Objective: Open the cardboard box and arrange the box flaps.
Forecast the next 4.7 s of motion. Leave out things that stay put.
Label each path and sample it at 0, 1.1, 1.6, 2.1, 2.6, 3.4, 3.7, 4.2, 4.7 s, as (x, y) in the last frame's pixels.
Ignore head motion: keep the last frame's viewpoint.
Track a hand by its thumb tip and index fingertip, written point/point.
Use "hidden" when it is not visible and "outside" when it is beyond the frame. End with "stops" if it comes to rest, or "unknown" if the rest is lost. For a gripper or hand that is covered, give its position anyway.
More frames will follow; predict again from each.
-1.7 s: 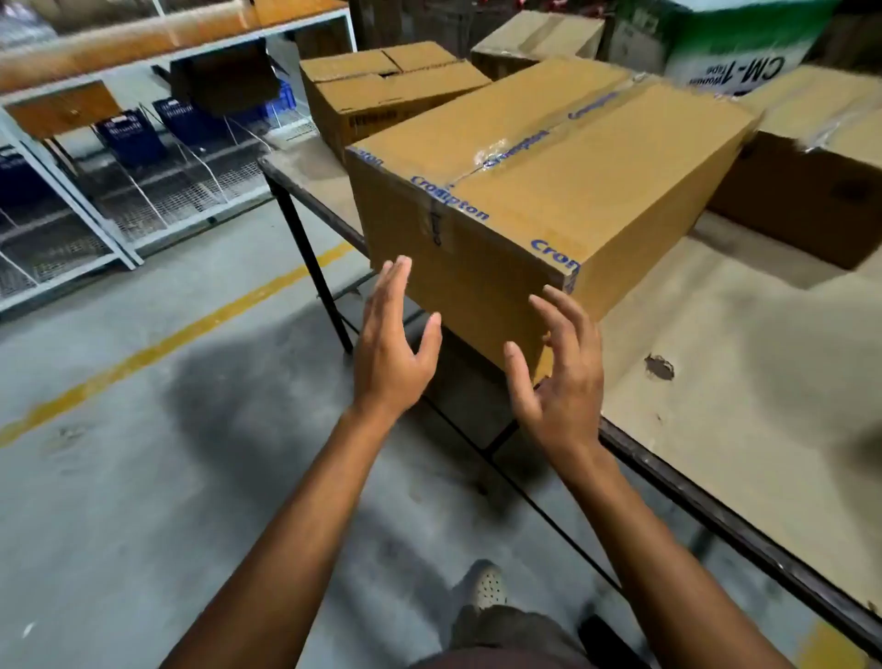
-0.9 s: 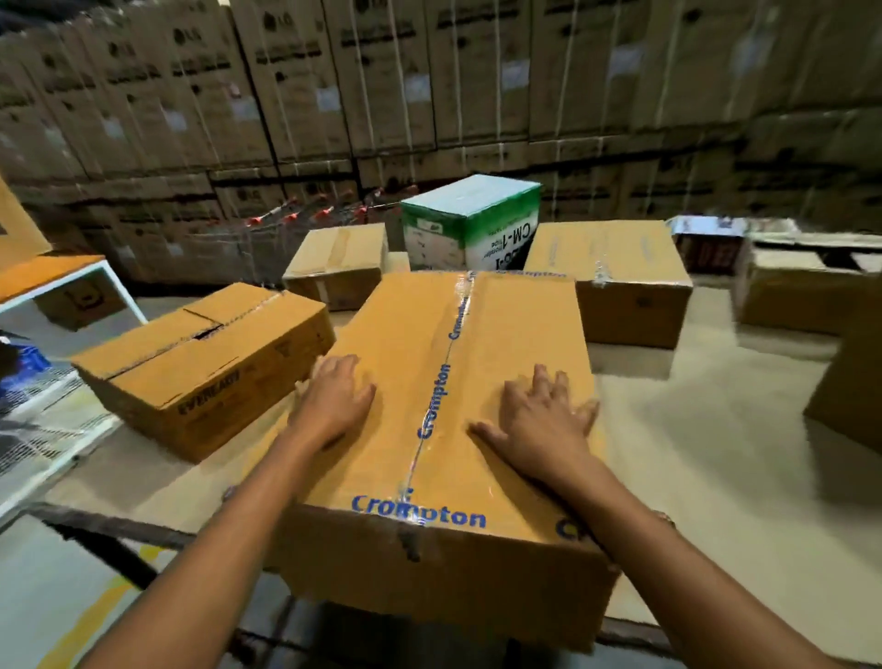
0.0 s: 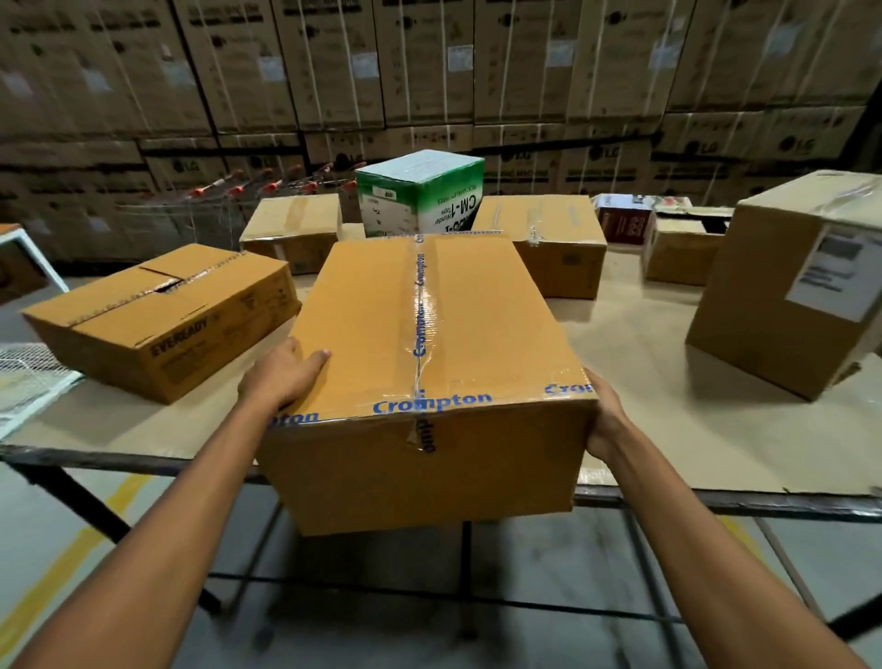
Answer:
large Crompton cardboard box: (427, 372) (362, 358) (358, 375) (378, 379) (343, 391) (321, 405) (309, 415) (234, 482) (273, 494)
left hand: (326, 345)/(298, 343) (289, 249)/(330, 281) (203, 270)/(292, 294) (244, 342)/(293, 358) (208, 324)/(239, 345) (195, 369)/(190, 347) (159, 344)/(166, 340) (4, 375)/(92, 387) (102, 616)/(133, 487)
right hand: (570, 371)/(548, 378) (535, 324)/(484, 320) (481, 243)/(486, 246) (350, 228)/(391, 229) (350, 361)/(400, 337) (297, 401)/(363, 349) (313, 369)/(362, 318) (235, 431)/(253, 407) (251, 608)/(304, 549)

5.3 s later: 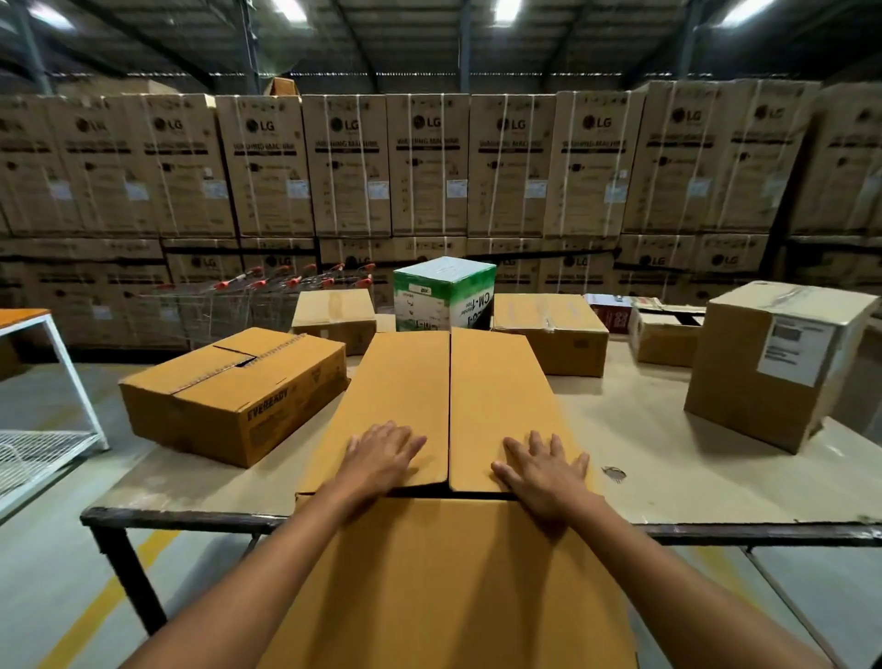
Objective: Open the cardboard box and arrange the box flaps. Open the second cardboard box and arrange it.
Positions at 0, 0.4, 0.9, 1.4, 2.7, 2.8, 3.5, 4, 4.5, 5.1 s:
large Crompton cardboard box: (451, 462) (452, 445) (453, 450) (439, 442) (464, 428) (466, 427) (467, 461) (483, 465) (507, 445) (458, 446)
left hand: (425, 433)/(409, 428) (419, 406)/(396, 397) (448, 415)/(449, 407) (336, 345)/(331, 341) (381, 414)/(382, 412) (382, 411)/(384, 409) (385, 421)/(368, 391) (373, 450)/(365, 460) (408, 433)/(397, 451) (239, 522)/(239, 493)
right hand: (493, 463)/(507, 435) (494, 437)/(518, 409) (494, 441)/(515, 411) (442, 426)/(462, 402) (585, 355)/(599, 326) (602, 377)/(618, 354) (595, 449)/(604, 452) (584, 442)/(582, 427) (549, 458)/(558, 453) (318, 528)/(351, 485)

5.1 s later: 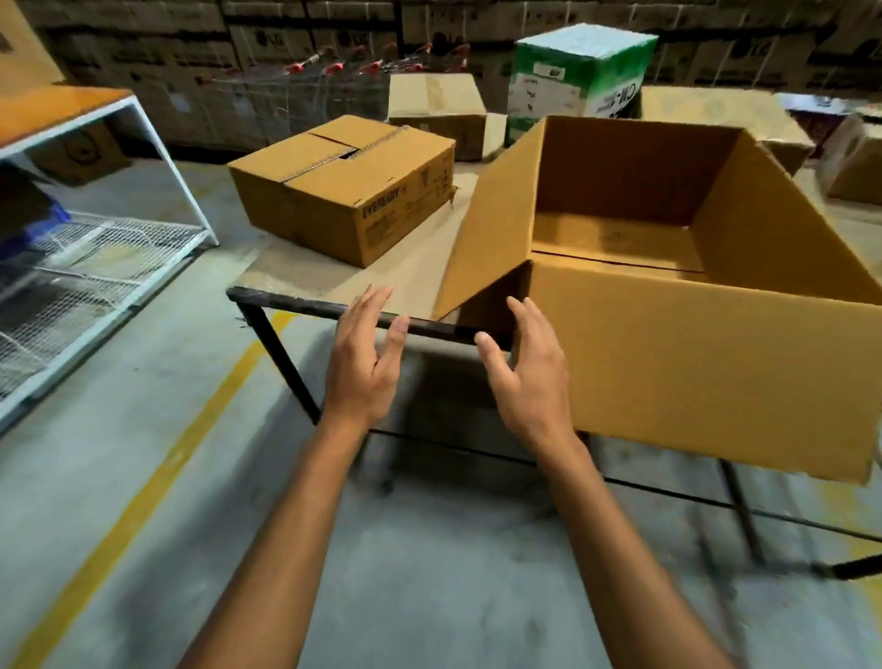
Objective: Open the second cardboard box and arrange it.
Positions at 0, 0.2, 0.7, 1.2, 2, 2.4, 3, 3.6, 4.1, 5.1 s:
Eveready cardboard box: (347, 183) (347, 183) (347, 183) (347, 183) (341, 189) (343, 191) (346, 202) (312, 180) (294, 144) (284, 138)
left hand: (400, 316)/(390, 288) (272, 364)/(270, 336) (194, 290)/(196, 277) (247, 166)/(251, 160) (316, 151)/(314, 141) (309, 151)/(302, 142) (318, 151)/(320, 144) (296, 133)/(307, 141) (273, 131)/(284, 152) (275, 34)/(302, 58)
right hand: (481, 334)/(511, 295) (352, 368)/(383, 328) (262, 290)/(302, 256) (293, 172)/(320, 154) (327, 163)/(364, 162) (350, 174)/(404, 176) (378, 180)/(380, 197) (283, 102)/(327, 133) (250, 43)/(281, 54) (260, 36)/(297, 58)

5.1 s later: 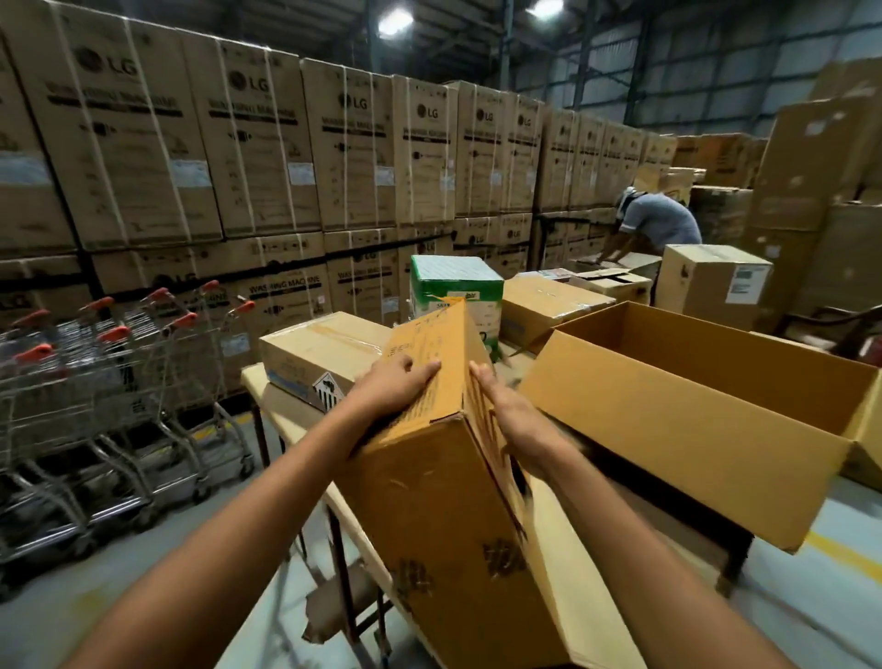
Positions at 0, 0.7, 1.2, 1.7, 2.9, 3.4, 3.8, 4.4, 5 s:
Eveready cardboard box: (448, 483) (503, 530) (514, 545) (512, 545) (509, 567) (485, 600) (490, 596) (515, 516) (502, 538)
left hand: (443, 351)/(427, 365) (404, 451)/(408, 460) (523, 512)/(524, 491) (452, 403)/(436, 392) (371, 458)/(386, 478) (389, 582)/(393, 533) (414, 542)/(417, 541) (481, 402)/(479, 381) (442, 427)/(450, 408)
right hand: (474, 363)/(469, 368) (450, 489)/(477, 466) (509, 533)/(512, 557) (500, 554)/(504, 562) (536, 441)/(541, 453) outside/(489, 633) (482, 596)/(492, 622) (582, 442)/(603, 422) (604, 485)/(607, 447)

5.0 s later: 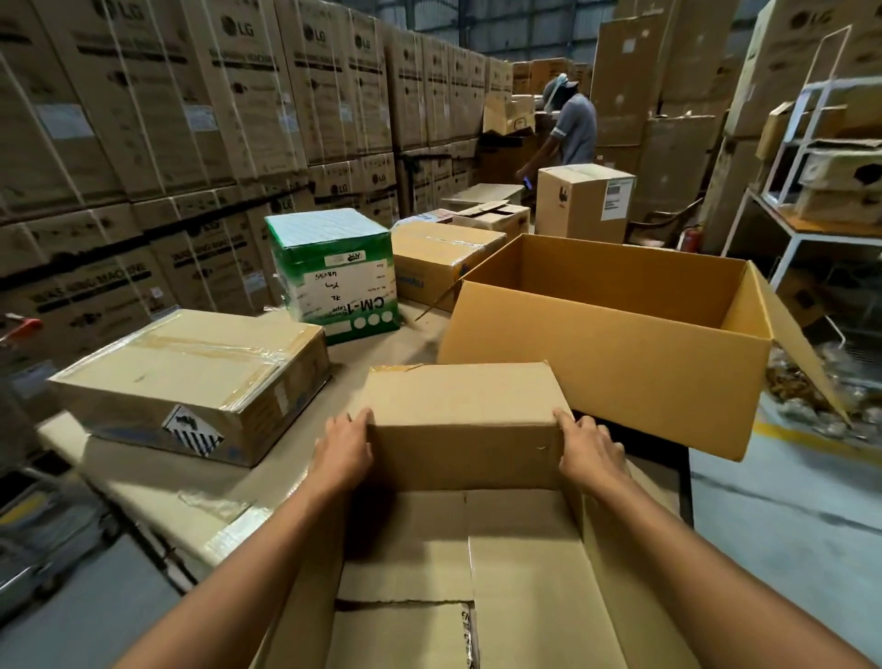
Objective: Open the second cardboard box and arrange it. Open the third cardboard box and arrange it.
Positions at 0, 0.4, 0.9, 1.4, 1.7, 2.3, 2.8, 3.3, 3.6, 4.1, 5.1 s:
Eveready cardboard box: (466, 538) (464, 604) (486, 525) (497, 585) (351, 494) stops
small cardboard box with hazard label: (196, 382) (196, 382) (196, 382) (196, 382) (196, 382) (196, 382) (196, 382) (196, 382) (196, 382) (192, 375) (199, 363)
left hand: (366, 440)/(369, 411) (355, 448)/(365, 443) (402, 382)/(413, 380) (398, 441)/(391, 399) (235, 556)/(231, 494) outside outside outside (49, 376)/(61, 354) (143, 348)/(142, 339) (151, 334)/(157, 331)
right hand: (569, 454)/(560, 408) (573, 451)/(572, 445) (594, 407)/(593, 407) (522, 432)/(539, 403) (403, 584)/(436, 526) outside outside outside/(40, 415) (96, 385)/(123, 358) (229, 367)/(272, 350) (236, 353)/(226, 361)

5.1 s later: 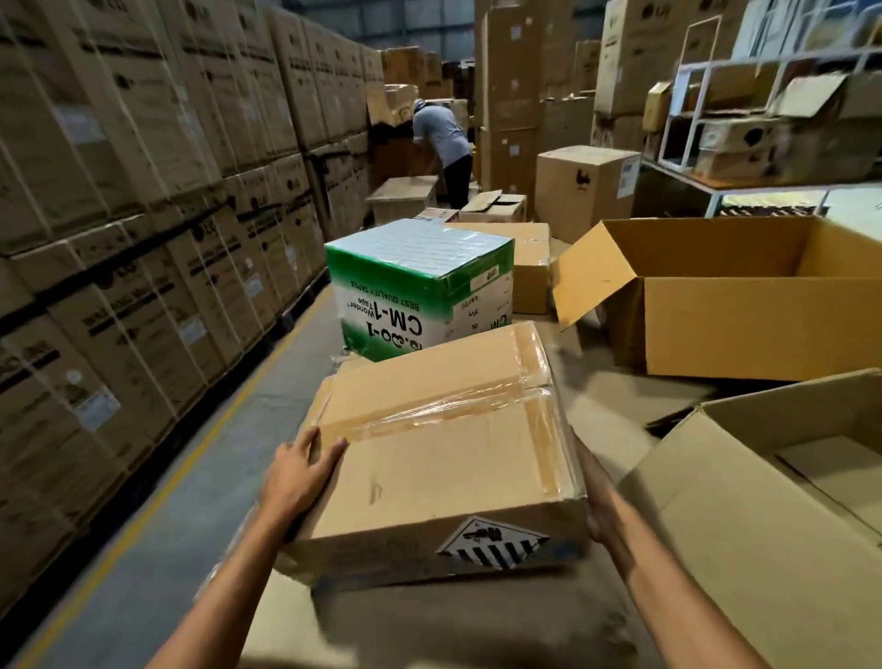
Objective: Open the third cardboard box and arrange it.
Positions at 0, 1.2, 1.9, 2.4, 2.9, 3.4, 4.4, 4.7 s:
small cardboard box with hazard label: (438, 455) (270, 573) (353, 565) (363, 562) (341, 581) (388, 573) (372, 533) (375, 552)
left hand: (344, 438)/(318, 429) (136, 453)/(210, 476) (238, 533)/(250, 550) (227, 497)/(271, 488) (304, 605)/(327, 537) (352, 591)/(372, 545) (281, 531)/(274, 503) (277, 525)/(278, 491)
right hand: (556, 428)/(530, 442) (326, 474)/(321, 471) (302, 512)/(345, 532) (308, 508)/(353, 507) outside/(286, 668) (385, 582)/(405, 553) (373, 586)/(397, 533) (428, 482)/(423, 474)

